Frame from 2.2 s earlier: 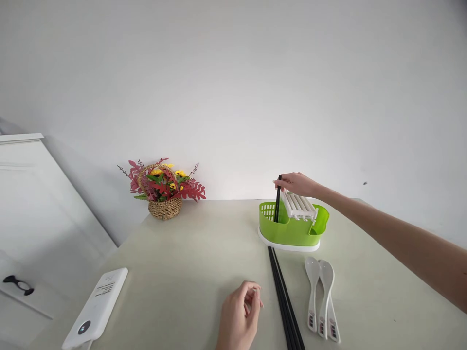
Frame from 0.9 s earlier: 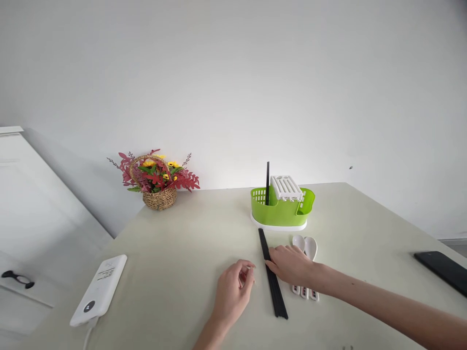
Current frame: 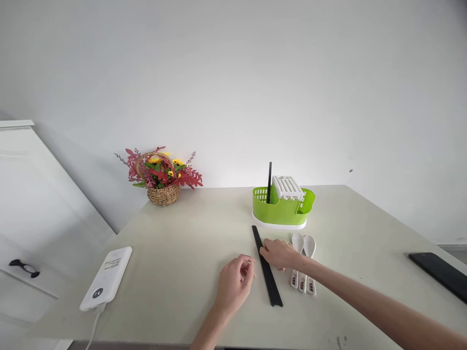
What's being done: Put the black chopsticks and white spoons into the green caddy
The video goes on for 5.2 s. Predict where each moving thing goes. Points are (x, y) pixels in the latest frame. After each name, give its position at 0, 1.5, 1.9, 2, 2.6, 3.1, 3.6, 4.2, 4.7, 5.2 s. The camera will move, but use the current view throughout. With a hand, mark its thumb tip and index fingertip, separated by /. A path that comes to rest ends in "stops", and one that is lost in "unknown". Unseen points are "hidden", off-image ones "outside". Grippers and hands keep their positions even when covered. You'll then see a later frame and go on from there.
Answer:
pair of black chopsticks: (268, 265) hidden (274, 262) (275, 260) (271, 262) (246, 235) (253, 227) (236, 218) (235, 174) (262, 180)
left hand: (254, 264)/(257, 265) (253, 264)/(256, 267) (253, 261)/(255, 264) (251, 255)/(253, 257) (263, 230)/(262, 235) (232, 216)/(229, 217) (245, 212)/(241, 213) (223, 204)/(222, 205) (234, 166)/(231, 167) (271, 172)/(266, 175)

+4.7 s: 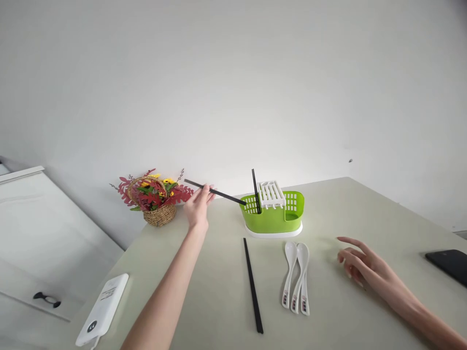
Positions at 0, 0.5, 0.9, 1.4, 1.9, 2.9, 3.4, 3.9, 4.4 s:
pair of black chopsticks: (215, 192) (248, 191) (254, 191) (254, 191) (254, 191) hidden hidden hidden hidden
pair of black chopsticks: (252, 285) (252, 285) (252, 285) (252, 285) (208, 270) (226, 255) (233, 254) (236, 253) (240, 251)
left hand: (209, 185)/(209, 186) (254, 183)/(251, 185) (246, 186)/(245, 185) (251, 265)/(244, 260) (219, 266)/(217, 273) (227, 252)/(229, 248) (225, 245)/(227, 241) (226, 245)/(228, 242) (229, 243)/(230, 240)
right hand: (343, 251)/(335, 240) (337, 249)/(330, 240) (337, 249)/(330, 242) (335, 256)/(330, 248) (334, 261)/(330, 252) (247, 272)/(247, 284) (259, 275)/(258, 285) (264, 273)/(268, 291) (271, 269)/(282, 291)

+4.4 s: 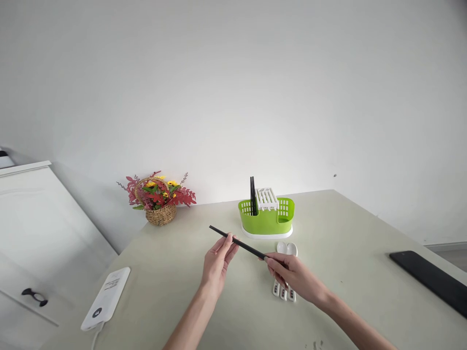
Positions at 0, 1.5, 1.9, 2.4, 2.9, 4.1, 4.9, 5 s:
pair of black chopsticks: (240, 244) (248, 194) (247, 195) hidden hidden hidden hidden hidden
white spoon: (292, 255) (292, 255) (292, 255) (292, 255) (292, 255) (292, 255) (300, 265) (301, 258)
left hand: (231, 236)/(232, 235) (253, 189)/(250, 191) (244, 189)/(242, 189) (222, 230)/(225, 237) (224, 252)/(228, 262) (227, 254)/(230, 264) stops
right hand: (267, 257)/(275, 276) (318, 262)/(312, 265) (317, 263)/(313, 266) (317, 266)/(313, 268) (310, 263)/(307, 265) (290, 249)/(293, 254) (304, 244)/(304, 259) (307, 237)/(310, 252)

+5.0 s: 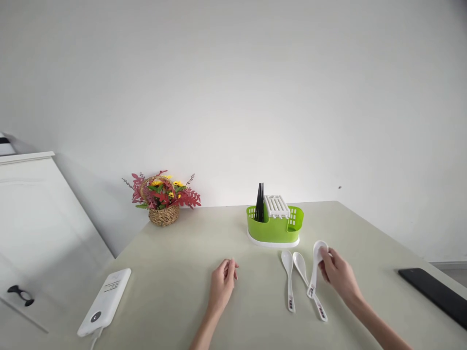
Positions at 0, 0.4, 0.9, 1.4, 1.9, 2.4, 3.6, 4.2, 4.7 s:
white spoon: (315, 267) (284, 208) (262, 207) (262, 220) stops
white spoon: (308, 284) (308, 284) (308, 284) (308, 284) (308, 284) (308, 282) (267, 193) (259, 208) (253, 217)
right hand: (320, 247)/(321, 262) (294, 192)/(297, 200) (265, 199)/(268, 199) (268, 219)/(263, 218) (289, 234)/(279, 230) (299, 256)/(298, 254) (277, 178)/(274, 177) (256, 213)/(256, 217) (263, 226)/(256, 220)

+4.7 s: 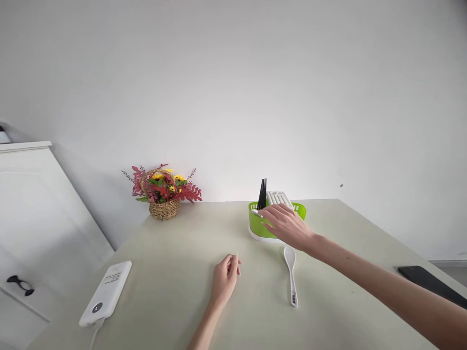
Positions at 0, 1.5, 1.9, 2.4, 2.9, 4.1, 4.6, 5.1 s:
white spoon: (292, 274) (266, 204) (260, 190) (249, 207) (301, 197) stops
right hand: (266, 222)/(259, 215) (274, 190)/(270, 186) (267, 175)/(267, 173) (251, 208)/(249, 208) (268, 224)/(267, 198) (324, 226)/(311, 208) (299, 269)/(293, 251) (299, 268)/(292, 251)

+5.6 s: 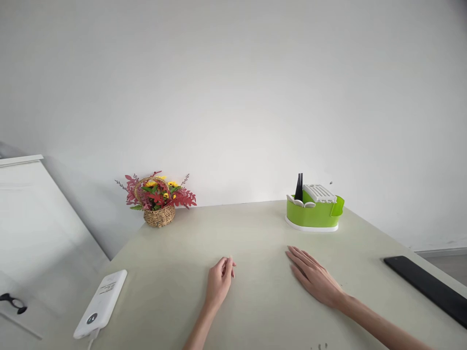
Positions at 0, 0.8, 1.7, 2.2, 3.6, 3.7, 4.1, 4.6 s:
bundle of black chopsticks: (299, 189) (299, 189) (299, 189) (251, 207) (176, 281) (172, 283) (176, 274) (176, 274)
green utensil caddy: (314, 211) (314, 211) (265, 229) stops
left hand: (233, 259)/(236, 271) (234, 258)/(235, 270) (219, 224)/(221, 232) (255, 195)/(248, 197) (191, 252)/(182, 251) (190, 253)/(183, 252) (190, 245)/(180, 238) (183, 264)/(171, 253)
right hand: (294, 270)/(287, 253) (325, 223)/(333, 207) (281, 254)/(280, 232) (301, 272)/(299, 251) (303, 276)/(298, 261) stops

